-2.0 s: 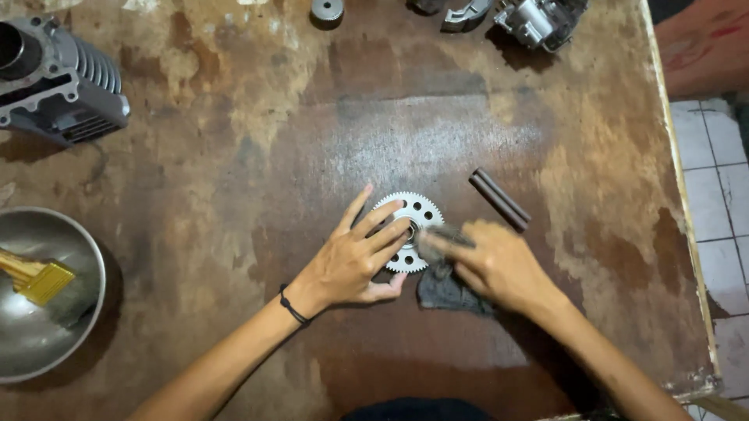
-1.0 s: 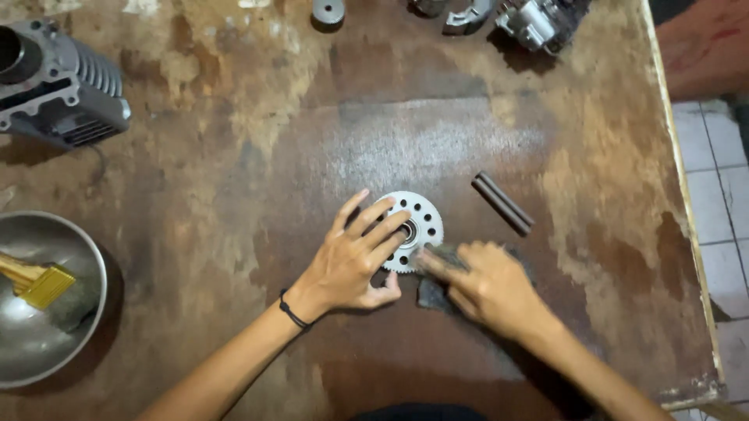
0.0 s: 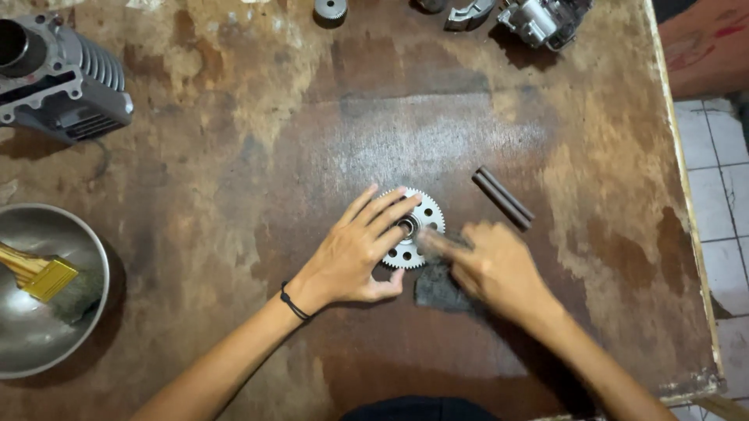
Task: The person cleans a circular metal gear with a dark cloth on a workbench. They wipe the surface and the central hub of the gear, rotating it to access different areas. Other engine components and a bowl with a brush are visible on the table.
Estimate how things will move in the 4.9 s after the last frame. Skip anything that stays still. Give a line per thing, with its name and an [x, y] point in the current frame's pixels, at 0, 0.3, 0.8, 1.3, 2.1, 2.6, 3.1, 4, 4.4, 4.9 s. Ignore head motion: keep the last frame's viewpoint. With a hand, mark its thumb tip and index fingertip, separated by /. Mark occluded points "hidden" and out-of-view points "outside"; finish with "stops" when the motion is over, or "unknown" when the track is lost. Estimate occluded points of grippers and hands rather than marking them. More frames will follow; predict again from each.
dark gray cloth: [447, 274] [442, 274] [448, 275] [449, 254] [452, 267] [452, 262] [450, 266] [449, 261] [444, 261] [444, 253]
left hand: [398, 272]/[403, 235] [406, 272]/[400, 230] [413, 271]/[406, 235] [408, 269]/[410, 232] [409, 270]/[408, 225] [390, 258]/[404, 221] [410, 268]/[406, 220] [401, 264]/[407, 222] [394, 263]/[403, 221] [381, 253]/[399, 219]
right hand: [454, 262]/[423, 234] [451, 262]/[420, 234] [446, 282]/[412, 255] [456, 243]/[424, 211] [459, 254]/[427, 221] [452, 276]/[419, 250] [456, 273]/[420, 244] [451, 259]/[414, 232] [442, 269]/[407, 249] [454, 249]/[421, 218]

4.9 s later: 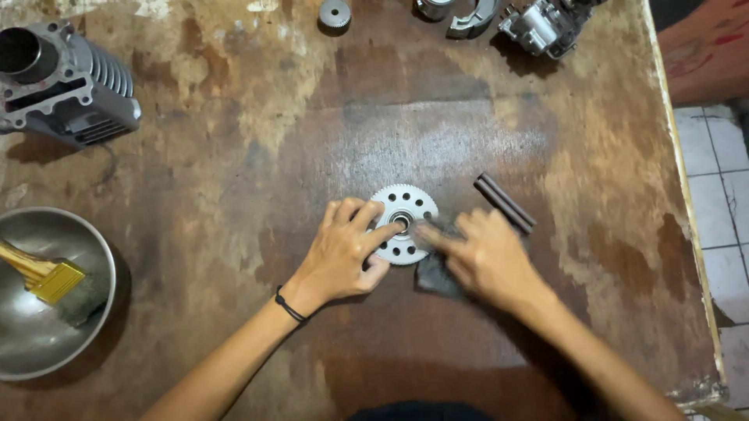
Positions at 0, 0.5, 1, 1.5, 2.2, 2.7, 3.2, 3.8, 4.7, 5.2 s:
silver toothed gear with holes: [401, 223] [401, 227] [397, 234] [391, 229] [394, 232] [393, 231] [387, 223] [386, 243] [402, 229] [403, 224]
dark gray cloth: [441, 260] [454, 235] [413, 221] [395, 199] [413, 238] [413, 236] [403, 214] [395, 226] [427, 263] [428, 250]
left hand: [380, 260]/[397, 227] [407, 274]/[391, 188] [403, 269]/[375, 172] [402, 269]/[376, 181] [400, 273]/[376, 182] [397, 273]/[376, 184] [394, 265]/[368, 181] [399, 276]/[375, 183] [397, 273]/[396, 199] [400, 267]/[400, 229]
right hand: [452, 257]/[419, 226] [468, 255]/[459, 225] [419, 225]/[418, 198] [405, 211]/[406, 201] [423, 239]/[429, 229] [407, 209]/[414, 207] [382, 233]/[391, 226] [393, 229]/[391, 216] [425, 277]/[433, 265] [434, 259]/[436, 245]

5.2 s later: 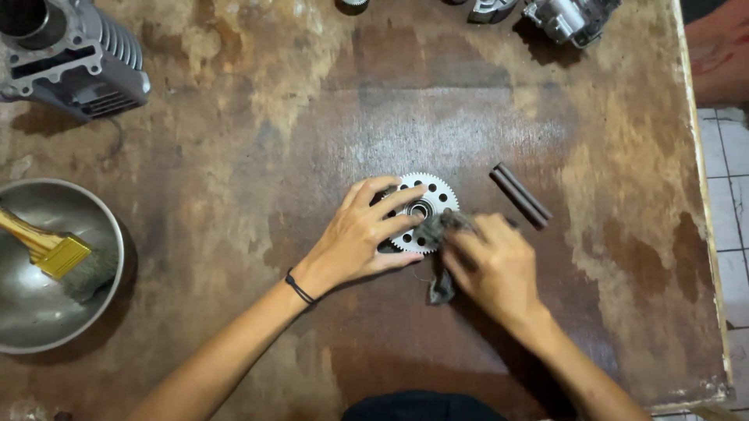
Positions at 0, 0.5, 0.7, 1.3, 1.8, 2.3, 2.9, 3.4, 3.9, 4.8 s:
dark gray cloth: [442, 240] [447, 232] [431, 243] [432, 248] [460, 246] [451, 264] [449, 272] [451, 260] [459, 255] [458, 255]
left hand: [414, 256]/[415, 217] [416, 257]/[418, 219] [411, 256]/[418, 218] [412, 256]/[419, 217] [419, 258]/[423, 219] [417, 257]/[422, 220] [417, 257]/[422, 219] [418, 258]/[422, 222] [417, 260]/[422, 223] [422, 275]/[425, 222]
right hand: [448, 249]/[451, 235] [451, 224]/[462, 213] [425, 263]/[434, 251] [425, 270]/[431, 253] [464, 220]/[474, 207] [447, 243]/[453, 228] [445, 258]/[449, 243] [451, 241]/[458, 230] [463, 227]/[473, 216] [465, 225]/[474, 217]

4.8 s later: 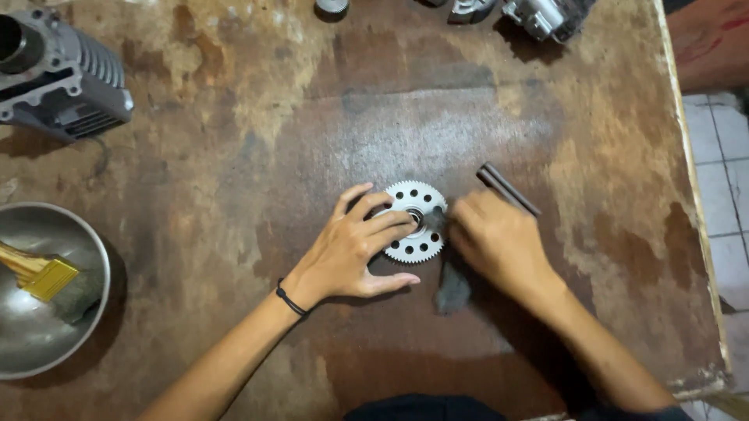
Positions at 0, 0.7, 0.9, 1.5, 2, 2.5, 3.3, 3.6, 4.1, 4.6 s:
dark gray cloth: [448, 260] [445, 256] [448, 262] [459, 241] [449, 257] [446, 241] [442, 255] [445, 251] [456, 258] [454, 239]
left hand: [412, 281]/[413, 228] [410, 284]/[415, 223] [412, 281]/[414, 225] [411, 265]/[409, 222] stops
right hand: [453, 229]/[462, 220] [449, 234]/[454, 220] [453, 236]/[457, 226] [418, 276]/[418, 245] [452, 230]/[449, 216] [437, 270]/[429, 258] [441, 251]/[437, 239] [442, 255]/[440, 244] [456, 240]/[452, 228] [430, 277]/[421, 243]

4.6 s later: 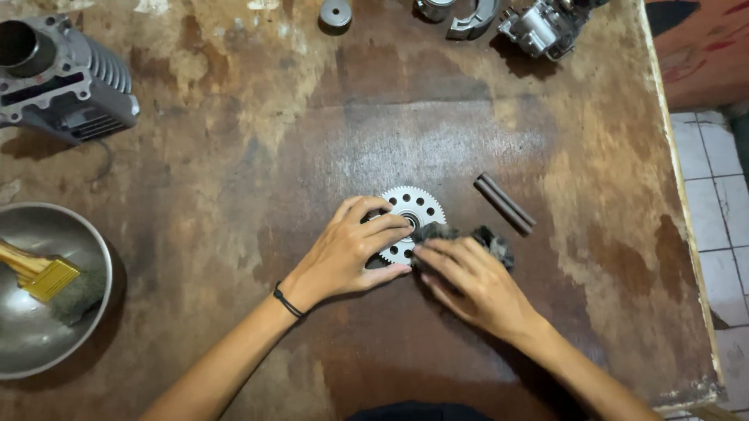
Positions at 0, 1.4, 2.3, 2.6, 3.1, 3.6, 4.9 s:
dark gray cloth: [452, 243] [435, 238] [421, 252] [429, 245] [428, 249] [430, 240] [436, 235]
left hand: [405, 271]/[408, 231] [404, 275]/[405, 236] [399, 273]/[402, 238] [402, 272]/[405, 236] [405, 291]/[406, 243] stops
right hand: [429, 281]/[420, 247] [442, 268]/[436, 238] [434, 270]/[425, 246] [442, 258]/[435, 233] [441, 288]/[424, 258] [445, 274]/[432, 233] [445, 255]/[438, 226]

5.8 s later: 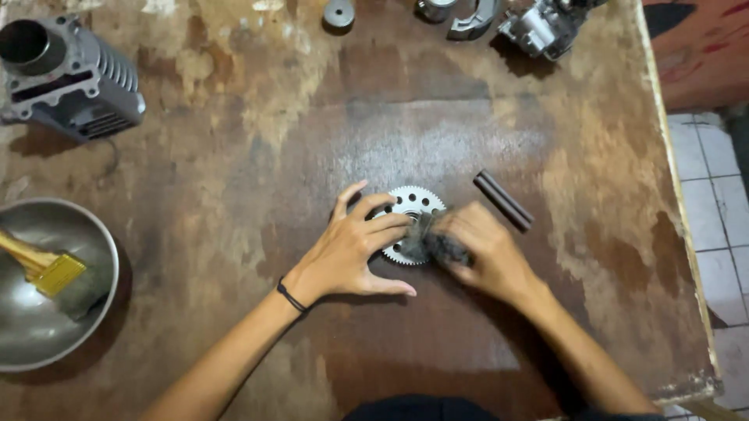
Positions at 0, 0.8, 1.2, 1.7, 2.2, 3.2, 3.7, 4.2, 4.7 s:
dark gray cloth: [434, 241] [433, 245] [421, 267] [435, 235] [429, 259] [434, 245] [432, 228] [437, 249] [433, 258]
left hand: [408, 292]/[406, 232] [407, 289]/[407, 234] [409, 287]/[410, 233] [409, 288]/[411, 232] [407, 271]/[410, 232] [386, 257]/[406, 226] [408, 266]/[408, 226] [390, 259]/[405, 225] [402, 266]/[404, 226]
right hand: [443, 272]/[431, 242] [448, 256]/[449, 223] [435, 281]/[422, 251] [445, 245]/[445, 216] [449, 273]/[435, 248] [451, 282]/[435, 248] [449, 263]/[441, 215] [456, 289]/[432, 249] [456, 281]/[434, 243]

